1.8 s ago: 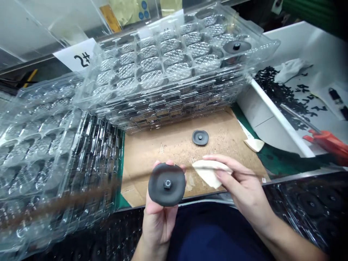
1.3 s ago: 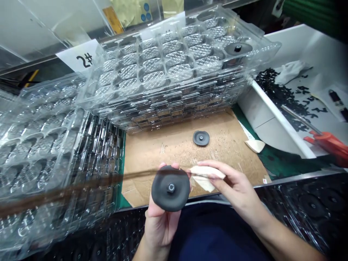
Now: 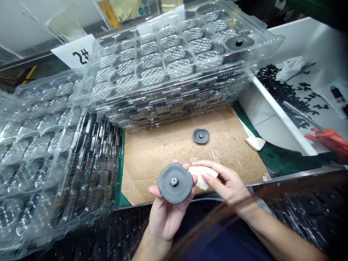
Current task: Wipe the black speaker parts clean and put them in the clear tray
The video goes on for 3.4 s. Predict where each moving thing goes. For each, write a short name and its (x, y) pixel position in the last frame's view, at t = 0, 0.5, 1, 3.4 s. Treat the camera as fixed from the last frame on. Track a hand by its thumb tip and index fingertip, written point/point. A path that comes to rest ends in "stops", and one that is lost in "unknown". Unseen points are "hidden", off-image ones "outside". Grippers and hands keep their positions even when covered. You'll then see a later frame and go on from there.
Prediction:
black oval speaker part: (175, 183) (180, 198) (186, 221) (181, 194)
white wedge sponge: (202, 175) (200, 176) (198, 176) (166, 198)
left hand: (154, 185)/(175, 164) (155, 188)/(189, 174) (152, 211)/(198, 191) (181, 188)/(189, 176)
right hand: (202, 174)/(193, 166) (201, 173)/(193, 166) (201, 174)/(192, 167) (199, 199)/(173, 198)

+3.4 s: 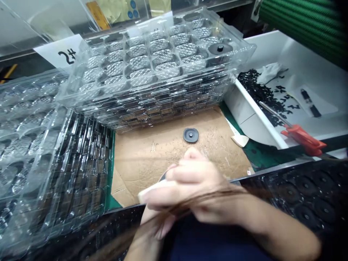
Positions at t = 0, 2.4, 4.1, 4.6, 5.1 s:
white wedge sponge: (152, 191) (175, 145) (147, 172) (190, 158) (147, 178)
left hand: (169, 184)/(178, 172) (159, 189)/(163, 167) unknown
right hand: (183, 190)/(159, 191) (182, 153)/(169, 144) (172, 176)/(149, 172) (194, 160)/(183, 153) (183, 188)/(157, 177)

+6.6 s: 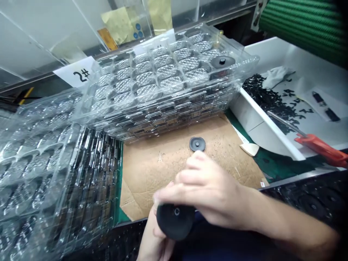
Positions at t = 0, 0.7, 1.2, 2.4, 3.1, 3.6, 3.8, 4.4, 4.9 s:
black oval speaker part: (176, 215) (146, 208) (163, 197) (188, 206) (189, 205) (189, 209) (189, 210) (187, 213) (187, 215)
white wedge sponge: (158, 198) (165, 171) stops
left hand: (164, 214)/(173, 197) (128, 207)/(146, 186) (174, 209)/(128, 192) (200, 227)/(176, 168) (201, 229)/(173, 170) (205, 237)/(180, 169) (205, 235)/(181, 171) (200, 247)/(177, 175) (199, 248)/(178, 175)
right hand: (173, 213)/(151, 209) (170, 170)/(163, 162) (193, 185)/(180, 172) (200, 211)/(188, 196) (201, 214)/(196, 203) (200, 218)/(195, 209) (201, 219)/(199, 209) (203, 222)/(199, 214) (198, 224)/(195, 219)

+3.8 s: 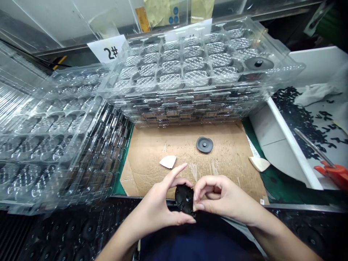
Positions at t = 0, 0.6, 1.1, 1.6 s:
left hand: (195, 226)/(186, 164) (189, 234)/(182, 166) (189, 234)/(183, 167) (192, 237)/(186, 169)
right hand: (196, 212)/(195, 203) (197, 214)/(195, 206) (193, 214)/(190, 209) (195, 218)/(197, 210)

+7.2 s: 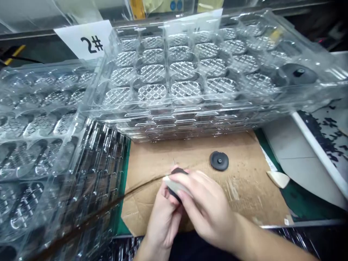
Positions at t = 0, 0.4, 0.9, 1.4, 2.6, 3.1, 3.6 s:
white wedge sponge: (174, 186) outside outside outside outside outside outside
black oval speaker part: (178, 184) (189, 230) outside outside (207, 258) outside outside
left hand: (174, 190)/(173, 170) (197, 248)/(182, 195) outside/(207, 226) outside/(210, 243) outside/(187, 224) unknown
right hand: (192, 192)/(178, 177) outside/(194, 250) outside outside outside unknown

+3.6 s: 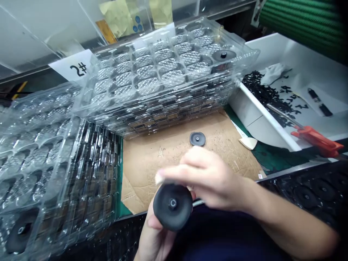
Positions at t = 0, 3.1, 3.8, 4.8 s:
white wedge sponge: (160, 177) (176, 165) (162, 209) (168, 219)
black oval speaker part: (173, 204) (169, 203) (169, 197) (161, 196)
left hand: (158, 207)/(168, 179) (150, 215)/(162, 179) (158, 201)/(164, 178) (162, 200)/(156, 177)
right hand: (183, 190)/(161, 185) (185, 164)/(171, 160) (196, 211)/(168, 214) (168, 216)/(149, 209)

